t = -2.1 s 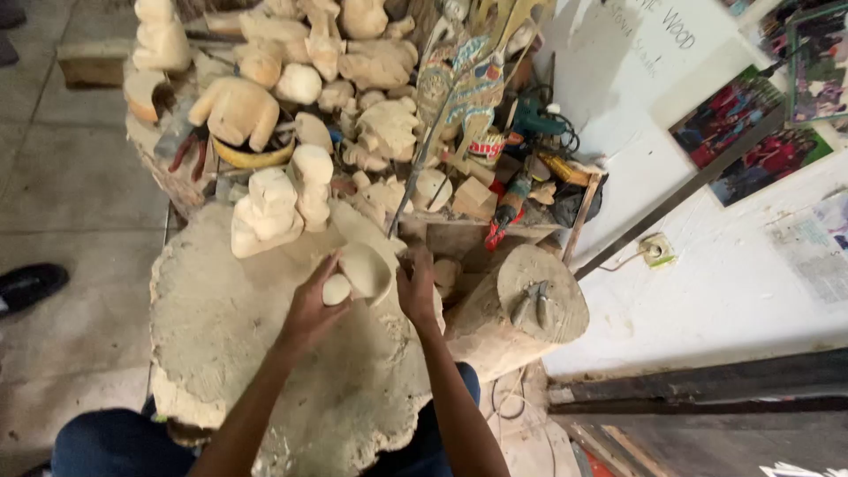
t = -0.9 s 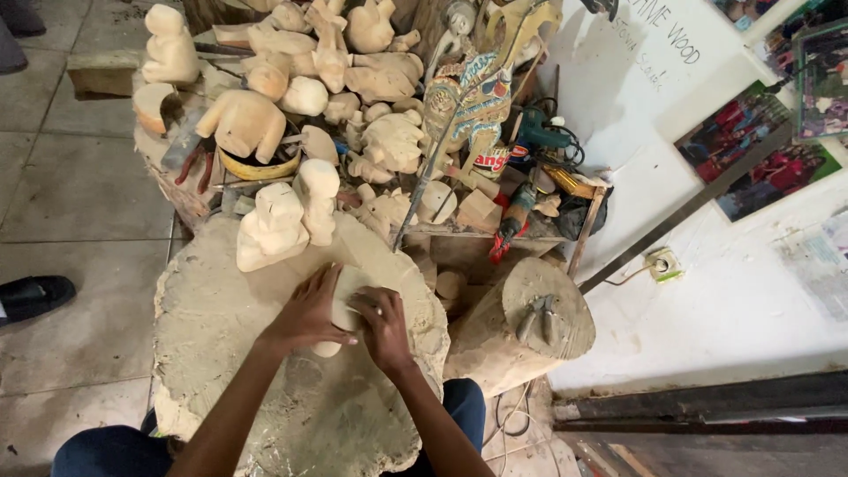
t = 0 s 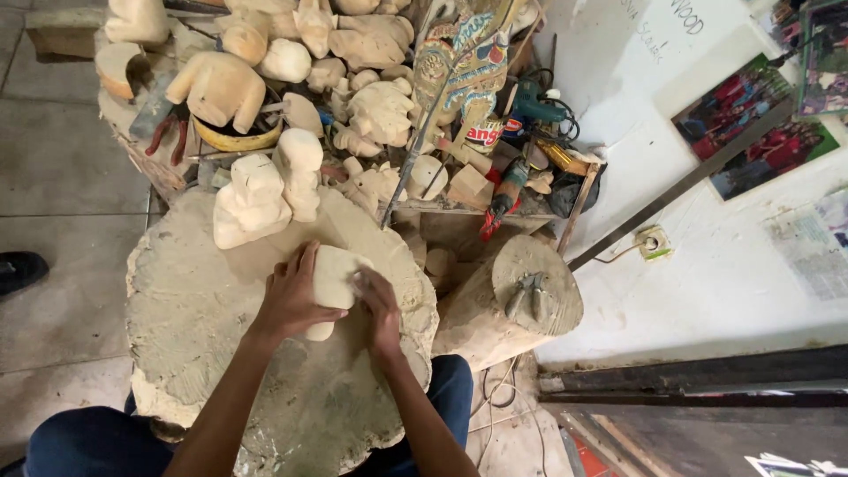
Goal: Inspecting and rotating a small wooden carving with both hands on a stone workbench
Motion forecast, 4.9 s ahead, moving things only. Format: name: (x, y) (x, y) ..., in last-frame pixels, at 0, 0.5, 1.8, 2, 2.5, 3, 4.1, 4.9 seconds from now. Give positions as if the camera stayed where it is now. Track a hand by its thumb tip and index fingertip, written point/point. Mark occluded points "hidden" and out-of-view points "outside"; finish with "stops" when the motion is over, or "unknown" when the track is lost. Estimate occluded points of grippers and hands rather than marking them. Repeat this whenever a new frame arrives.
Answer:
left hand: (346, 319)/(317, 241) (357, 322)/(325, 241) (340, 307)/(346, 238) (349, 302)/(346, 237) (351, 304)/(339, 245) (348, 305)/(339, 245) (354, 297)/(339, 234) (351, 299)/(335, 243)
right hand: (361, 297)/(353, 280) (350, 291)/(340, 276) (361, 282)/(353, 270) (365, 281)/(355, 269) (361, 283)/(350, 272) (352, 281)/(340, 271) (366, 279)/(356, 264) (365, 280)/(355, 266)

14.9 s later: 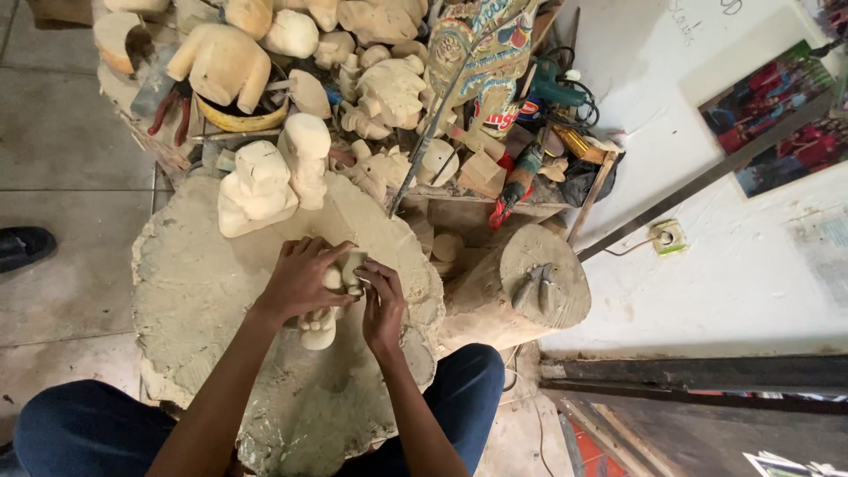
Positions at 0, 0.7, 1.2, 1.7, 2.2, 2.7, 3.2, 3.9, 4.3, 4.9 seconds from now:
small gray piece of sandpaper: (363, 276) (375, 263) (371, 277) (370, 275) (367, 274) (362, 277) (370, 279) (362, 279) stops
right hand: (368, 279)/(355, 271) (381, 268)/(373, 261) (376, 283)/(367, 273) (375, 282)/(365, 272) (371, 281)/(359, 272) (369, 281)/(356, 273) (369, 282)/(366, 272) (368, 281)/(358, 275) stops

